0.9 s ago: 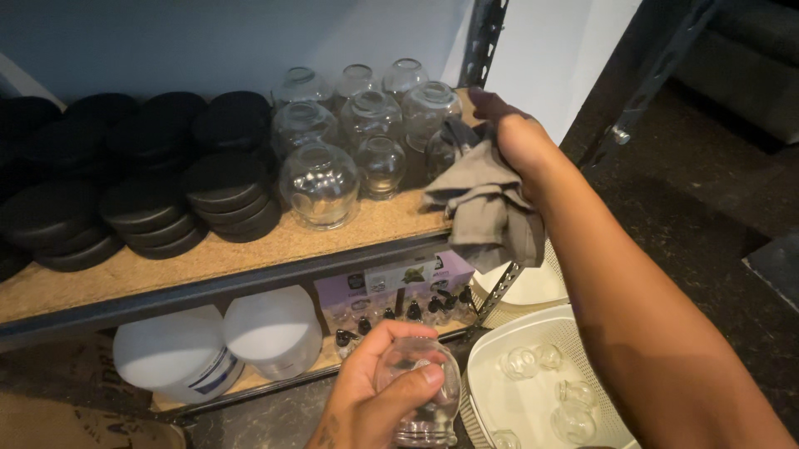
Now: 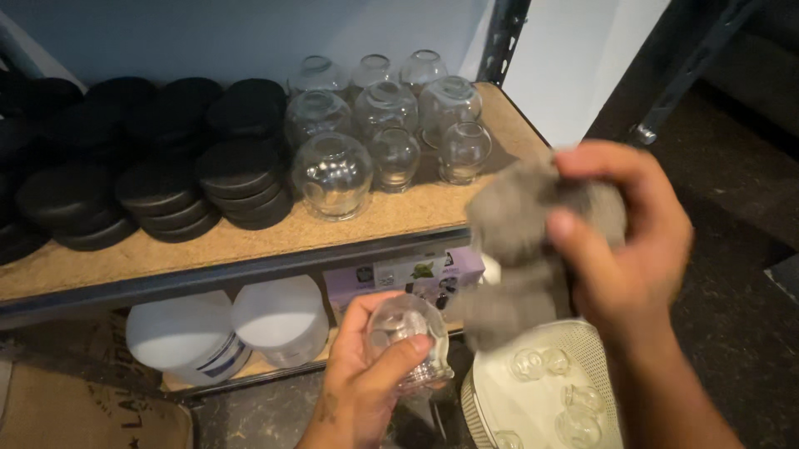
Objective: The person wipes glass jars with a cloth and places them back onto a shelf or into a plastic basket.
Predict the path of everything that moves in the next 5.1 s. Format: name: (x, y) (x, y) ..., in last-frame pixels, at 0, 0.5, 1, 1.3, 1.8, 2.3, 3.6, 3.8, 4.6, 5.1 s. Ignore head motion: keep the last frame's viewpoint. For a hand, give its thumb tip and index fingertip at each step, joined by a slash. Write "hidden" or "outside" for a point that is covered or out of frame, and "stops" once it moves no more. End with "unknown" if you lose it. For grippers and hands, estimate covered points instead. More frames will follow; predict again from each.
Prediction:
round clear glass jar: (408, 342) (410, 339) (412, 336) (404, 347) (387, 371) hidden (374, 374) (405, 403) (413, 386) (417, 377)
grey cloth: (531, 249) (387, 339) (478, 352) (400, 386) (451, 386) (409, 376) (425, 382) (451, 376) (439, 390) (476, 341)
left hand: (424, 342)/(407, 303) (351, 319)/(359, 304) (375, 329)/(387, 306) (368, 340)/(400, 346) (436, 375)/(414, 354) (325, 322)/(358, 331) (385, 377)/(385, 351) (423, 442)/(395, 351) (426, 374)/(407, 359) (415, 374)/(408, 336)
right hand: (555, 212)/(571, 168) (430, 395)/(372, 351) (542, 355)/(560, 271) (430, 437)/(394, 392) (472, 358)/(440, 299) (451, 353)/(447, 334) (438, 420)/(411, 323) (436, 439)/(419, 327) (432, 389)/(429, 343) (402, 421)/(404, 346)

